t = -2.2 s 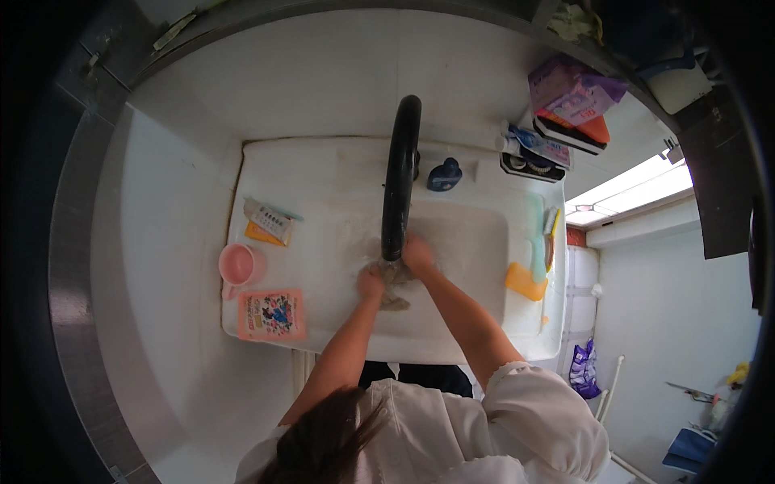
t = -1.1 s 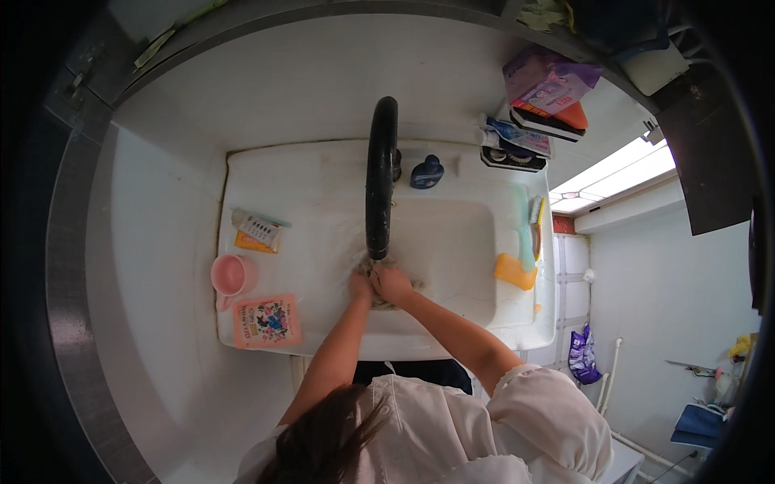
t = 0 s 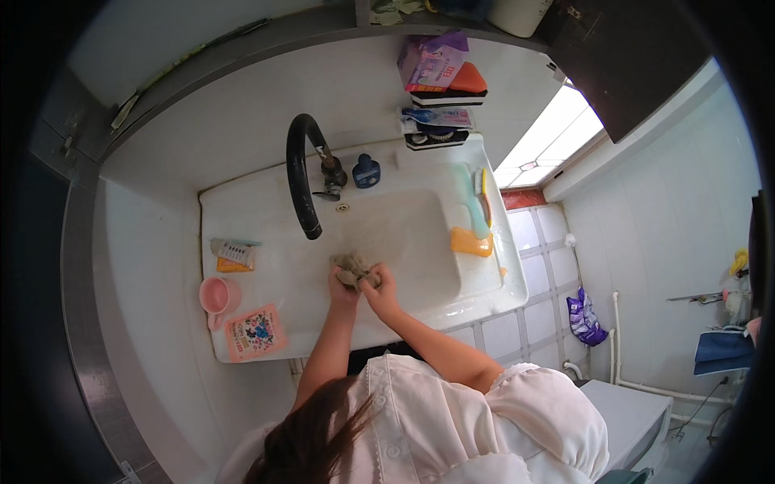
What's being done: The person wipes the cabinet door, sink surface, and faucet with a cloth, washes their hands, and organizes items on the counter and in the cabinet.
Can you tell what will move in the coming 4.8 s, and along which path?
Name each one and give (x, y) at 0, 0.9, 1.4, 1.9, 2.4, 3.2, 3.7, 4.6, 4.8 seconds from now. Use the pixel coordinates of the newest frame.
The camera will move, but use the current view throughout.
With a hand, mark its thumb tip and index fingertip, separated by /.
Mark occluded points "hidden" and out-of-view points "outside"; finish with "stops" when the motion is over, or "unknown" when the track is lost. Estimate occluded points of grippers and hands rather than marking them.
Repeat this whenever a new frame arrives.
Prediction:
beige cleaning cloth: (352, 270) (338, 287) (323, 303) (333, 297) (334, 296) (336, 297) (336, 296) (339, 292) (341, 292)
left hand: (338, 261)/(350, 259) (329, 271)/(328, 272) (313, 288)/(312, 287) (322, 280)/(322, 281) (325, 278)/(324, 280) (323, 279)/(324, 280) (324, 278)/(323, 280) (325, 276)/(327, 275) (327, 276)/(329, 275)
right hand: (356, 281)/(364, 275) (346, 272)/(350, 268) (356, 267)/(355, 250) (354, 265)/(351, 253) (352, 266)/(348, 248) (351, 260)/(350, 250) (357, 262)/(356, 254) stops

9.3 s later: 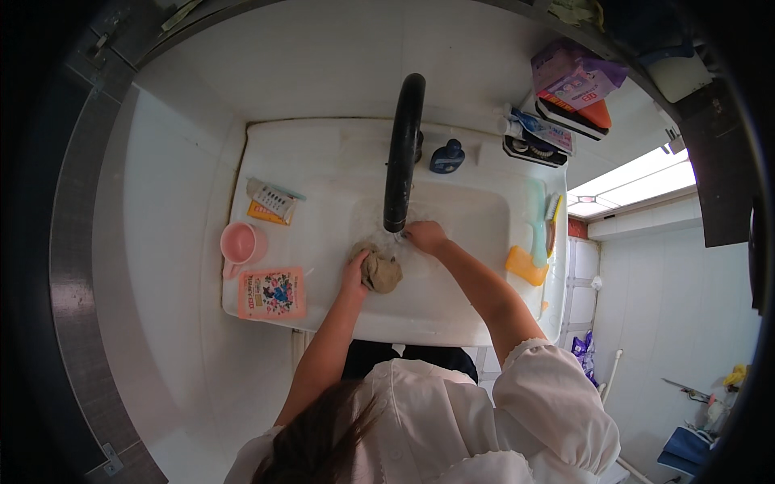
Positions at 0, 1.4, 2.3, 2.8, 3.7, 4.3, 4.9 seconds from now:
beige cleaning cloth: (379, 270) (446, 236) outside outside outside outside outside
left hand: (366, 250)/(369, 248) (378, 229)/(391, 220) (283, 75)/(274, 47) outside outside outside outside
right hand: (409, 236)/(411, 235) (464, 241)/(463, 211) outside outside outside outside outside

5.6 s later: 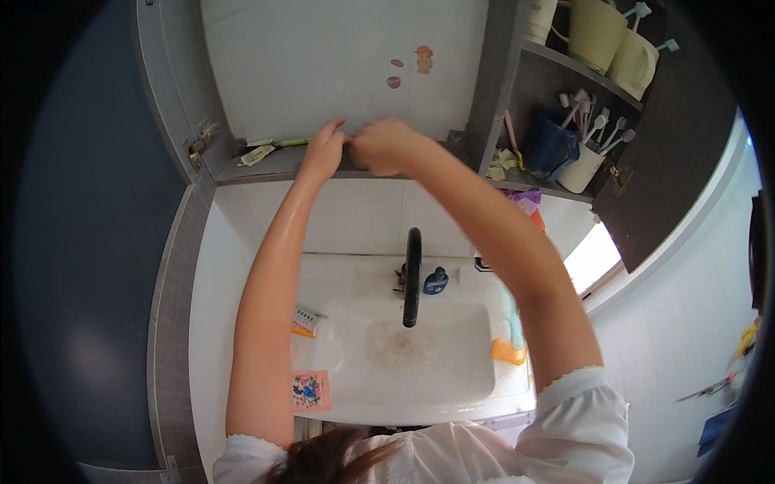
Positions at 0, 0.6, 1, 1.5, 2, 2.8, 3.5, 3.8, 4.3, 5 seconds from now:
beige cleaning cloth: (357, 154) (426, 158) (431, 159) (295, 162) (262, 179) (263, 160) (425, 156) (461, 150) (443, 141) (425, 114)
small white rectangular box: (259, 142) (259, 142) (259, 142) (259, 142) (229, 136) (243, 143) (231, 153) stops
left hand: (338, 135)/(340, 121) (361, 164)/(367, 134) (387, 174)/(387, 159) (254, 165)/(249, 157) (242, 154)/(244, 152) (239, 159)/(243, 147) (357, 167)/(361, 152) (370, 168)/(365, 155) (373, 171)/(363, 154) (378, 180)/(366, 150)
right hand: (379, 164)/(373, 163) (437, 150)/(421, 143) (433, 147)/(427, 134) (309, 167)/(314, 167) (253, 167)/(260, 168) (273, 166)/(278, 166) (407, 164)/(408, 160) (427, 146)/(428, 145) (426, 155)/(430, 158) (427, 115)/(429, 101)

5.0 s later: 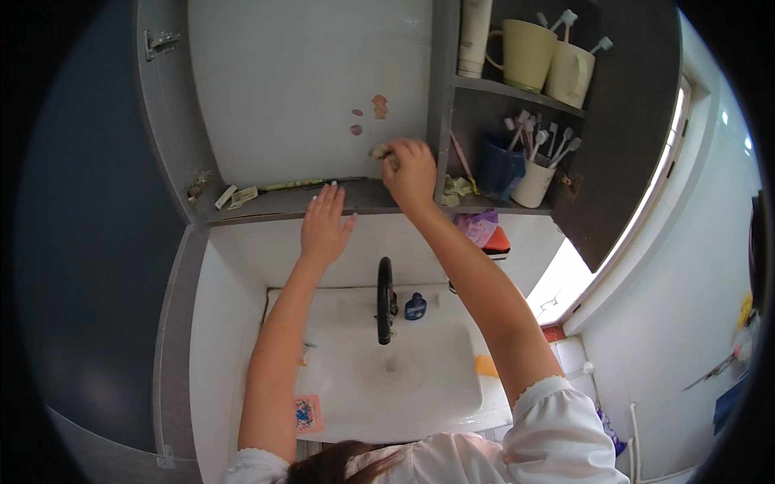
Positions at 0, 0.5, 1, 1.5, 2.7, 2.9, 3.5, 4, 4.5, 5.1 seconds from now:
beige cleaning cloth: (386, 155) (320, 130) (383, 138) (266, 136) (237, 125) (243, 150) (331, 145) (388, 138) (319, 195) (418, 303)
left hand: (352, 217)/(340, 190) (353, 226)/(343, 201) (337, 229)/(329, 203) (319, 225)/(310, 204) (313, 230)/(303, 210) (314, 228)/(303, 208) (311, 231)/(303, 209) (310, 229)/(305, 206) (301, 228)/(300, 199) (317, 385)/(310, 373)
right hand: (387, 156)/(389, 143) (319, 147)/(313, 138) (380, 153)/(380, 133) (259, 159)/(251, 146) (229, 148)/(226, 144) (242, 169)/(239, 169) (337, 163)/(331, 160) (389, 149)/(384, 142) (324, 201)/(321, 199) (429, 315)/(422, 304)

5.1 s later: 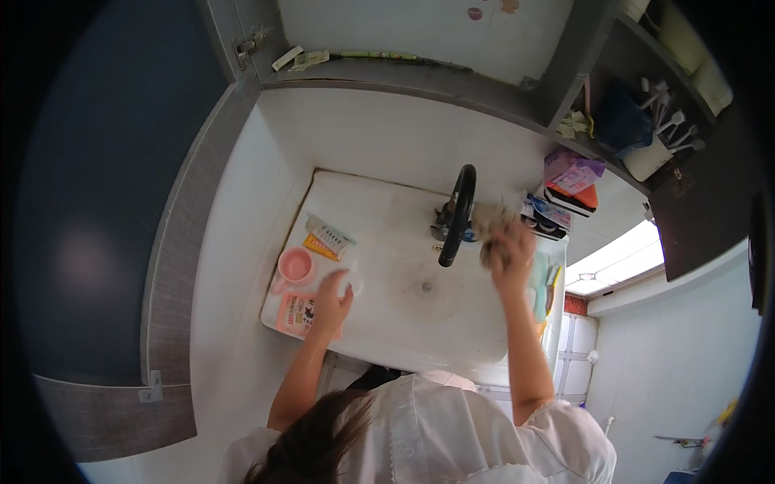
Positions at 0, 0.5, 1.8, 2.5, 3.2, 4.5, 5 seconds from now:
beige cleaning cloth: (494, 230) (463, 318) stops
clear packet with white printed label: (328, 236) (328, 236) (351, 259) (383, 288) (433, 297) (421, 313) (439, 318)
left hand: (349, 288)/(345, 273) (372, 314)/(368, 301) (354, 260)/(356, 253) (372, 294)/(372, 290) (408, 289)/(409, 286) (428, 315)/(423, 306) (427, 312)/(430, 315)
right hand: (500, 248)/(498, 233) (422, 308)/(433, 287) (368, 285)/(363, 271) (438, 281)/(446, 274) (436, 234)/(435, 235) stops

